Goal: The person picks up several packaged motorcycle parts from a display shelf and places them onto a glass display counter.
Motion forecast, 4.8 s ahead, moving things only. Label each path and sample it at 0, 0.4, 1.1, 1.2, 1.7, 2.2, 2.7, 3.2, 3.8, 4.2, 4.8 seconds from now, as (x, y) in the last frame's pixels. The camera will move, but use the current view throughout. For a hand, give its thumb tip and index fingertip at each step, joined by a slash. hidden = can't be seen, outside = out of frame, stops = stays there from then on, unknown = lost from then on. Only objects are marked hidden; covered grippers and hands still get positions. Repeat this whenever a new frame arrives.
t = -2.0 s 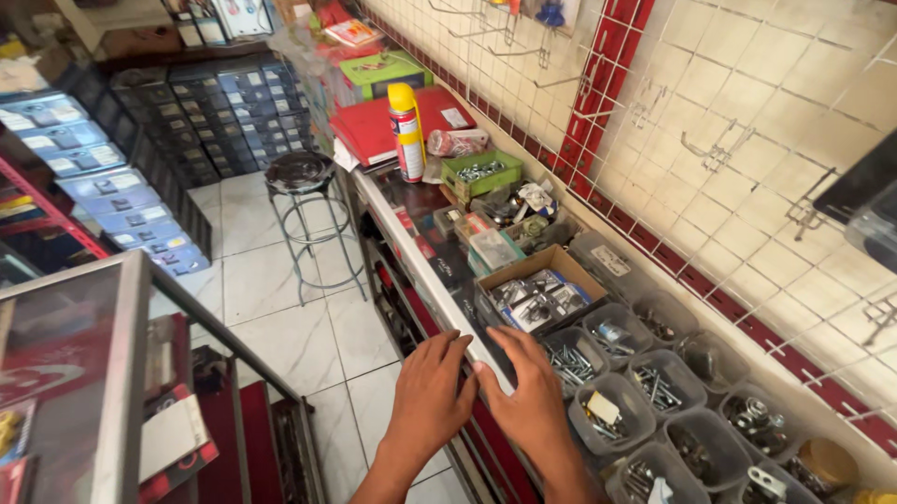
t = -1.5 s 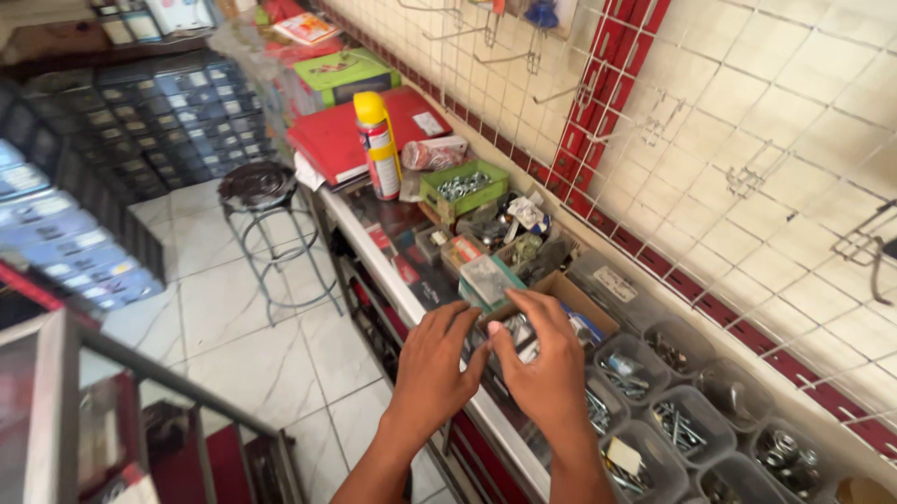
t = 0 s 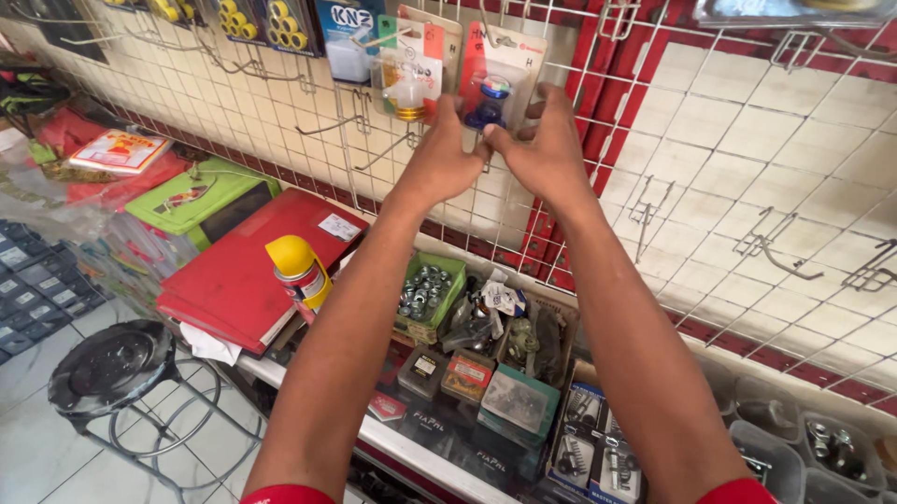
red and cream blister pack with blue part: (496, 87) (501, 91) (509, 102) (514, 99) (527, 217) (417, 486) outside hidden hidden hidden hidden
left hand: (492, 142)/(459, 96) (497, 129)/(471, 104) (504, 94)/(486, 69) (509, 89)/(492, 68) (504, 258)/(461, 215) outside outside unknown
right hand: (491, 130)/(543, 86) (503, 105)/(530, 81) (536, 71)/(539, 71) (541, 68)/(547, 70) (534, 239)/(549, 214) outside/(424, 464) outside unknown

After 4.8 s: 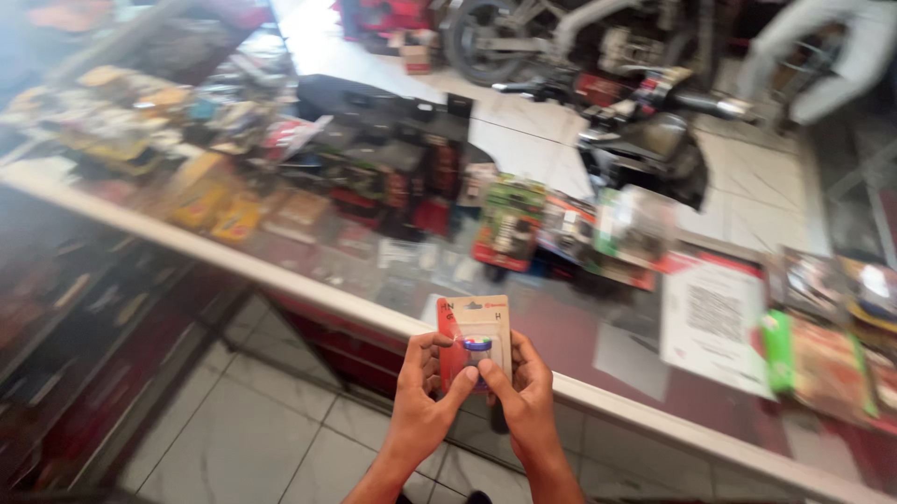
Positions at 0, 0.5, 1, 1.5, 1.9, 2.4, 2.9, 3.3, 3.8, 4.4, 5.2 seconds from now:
red and cream blister pack with blue part: (474, 344) (336, 358) (150, 349) (121, 253) (132, 205) (178, 191) (186, 178) (188, 179) (201, 170) (192, 159) (197, 158)
left hand: (474, 373)/(451, 340) (331, 390)/(310, 357) (135, 370)/(132, 346) (115, 270)/(102, 249) (131, 227)/(113, 202) (170, 214)/(158, 181) (125, 191)/(122, 177) (134, 198)/(133, 184) (145, 192)/(145, 173) (153, 197)/(151, 171) (160, 200)/(157, 175)
right hand: (485, 362)/(493, 329) (348, 374)/(359, 341) (163, 391)/(207, 311) (124, 289)/(145, 232) (137, 232)/(159, 194) (176, 218)/(206, 181) (174, 202)/(202, 162) (176, 201)/(204, 161) (190, 196)/(212, 157) (169, 182)/(180, 160) (164, 184)/(170, 160)

